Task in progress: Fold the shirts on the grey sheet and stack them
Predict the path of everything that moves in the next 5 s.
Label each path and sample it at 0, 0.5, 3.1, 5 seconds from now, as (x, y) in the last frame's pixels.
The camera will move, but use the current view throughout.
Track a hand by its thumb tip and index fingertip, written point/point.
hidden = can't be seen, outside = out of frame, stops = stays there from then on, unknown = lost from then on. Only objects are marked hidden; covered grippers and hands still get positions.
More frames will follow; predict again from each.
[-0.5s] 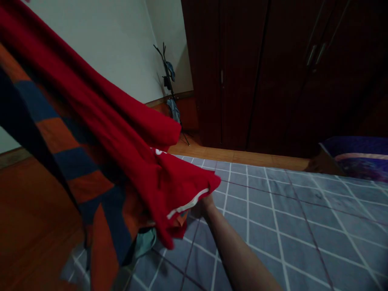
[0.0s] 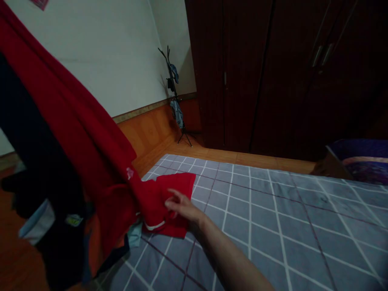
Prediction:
pile of mixed-colour shirts: hidden (149, 211) hidden (135, 212)
right hand: (166, 208)/(164, 200) (183, 200)/(179, 190) unknown

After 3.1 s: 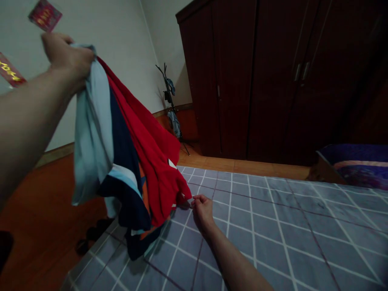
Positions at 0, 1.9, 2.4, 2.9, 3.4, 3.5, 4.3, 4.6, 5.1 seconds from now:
pile of mixed-colour shirts: hidden (136, 229) (129, 223) stops
red T-shirt with cartoon eyes: hidden (150, 202) (150, 202) (150, 199) (160, 194) (181, 212) (236, 274) outside (248, 281)

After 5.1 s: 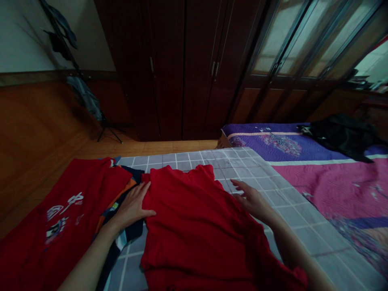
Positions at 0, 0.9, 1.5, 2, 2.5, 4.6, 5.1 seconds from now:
pile of mixed-colour shirts: (70, 218) (70, 218) (80, 212) (88, 198) stops
red T-shirt with cartoon eyes: (197, 230) (191, 227) (190, 228) (192, 231) (197, 232) (179, 176) (181, 191)
left hand: (152, 208)/(148, 183) (148, 184)/(141, 173) (118, 196)/(120, 198) (150, 180)/(146, 171) (144, 197)/(147, 195) (86, 204)/(94, 198) unknown
right hand: (236, 194)/(231, 182) (216, 184)/(217, 166) (226, 176)/(224, 175) (227, 174)/(224, 170) (224, 181)/(220, 176) (268, 207)/(256, 200) (294, 208)/(279, 201)

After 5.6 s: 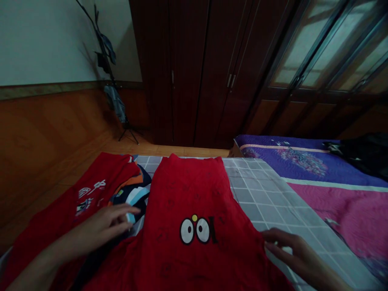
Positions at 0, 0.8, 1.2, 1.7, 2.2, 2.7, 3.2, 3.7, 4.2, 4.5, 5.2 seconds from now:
red T-shirt with cartoon eyes: (193, 222) (190, 208) (192, 201) (192, 197) (192, 198) (192, 202) (192, 203) (191, 211) (191, 211) (190, 218) (189, 220)
right hand: (265, 244)/(257, 238) (219, 162)/(222, 168) (222, 161)/(222, 163) (223, 158)/(223, 158) (219, 159)/(217, 160) (223, 161)/(224, 160) (224, 161)/(225, 161) unknown

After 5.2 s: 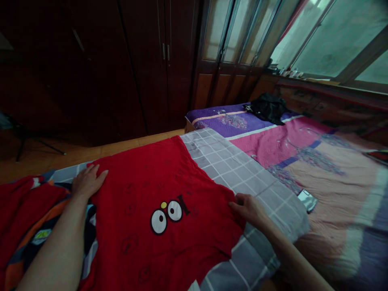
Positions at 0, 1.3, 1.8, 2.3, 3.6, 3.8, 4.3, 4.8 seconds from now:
red T-shirt with cartoon eyes: (158, 210) (158, 205) (159, 206) (161, 206) stops
left hand: (106, 170)/(98, 165) (106, 170)/(98, 167) (106, 169)/(98, 167) (160, 175)/(161, 161) (222, 192)/(227, 193) (219, 193)/(228, 190) (209, 190)/(219, 192) (202, 189)/(210, 193)
right hand: (230, 200)/(238, 206) (230, 209)/(237, 215) (235, 217)/(236, 219) (243, 205)/(245, 207) (247, 212)/(246, 206) (246, 213)/(248, 200) (239, 235)/(226, 222) (239, 235)/(232, 239)

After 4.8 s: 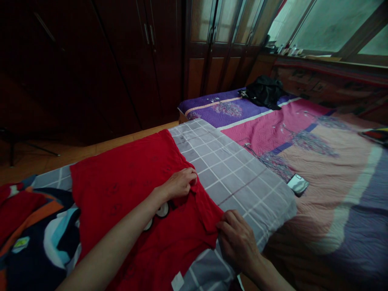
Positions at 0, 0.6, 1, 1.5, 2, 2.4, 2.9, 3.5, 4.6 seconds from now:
red T-shirt with cartoon eyes: (142, 206) (142, 208) (136, 218) (136, 218) (141, 219) (137, 220) (139, 216) (140, 213) (138, 212)
left hand: (187, 184)/(196, 187) (190, 192)/(200, 187) (195, 204)/(196, 183) (75, 276)/(83, 251) outside outside outside outside/(94, 276) outside
right hand: (222, 227)/(215, 231) (221, 222)/(212, 220) (197, 221)/(197, 193) (139, 234)/(134, 209) (126, 243)/(118, 220) (126, 247)/(119, 218) (127, 273)/(108, 247) (124, 271)/(111, 254) (97, 264)/(88, 237)

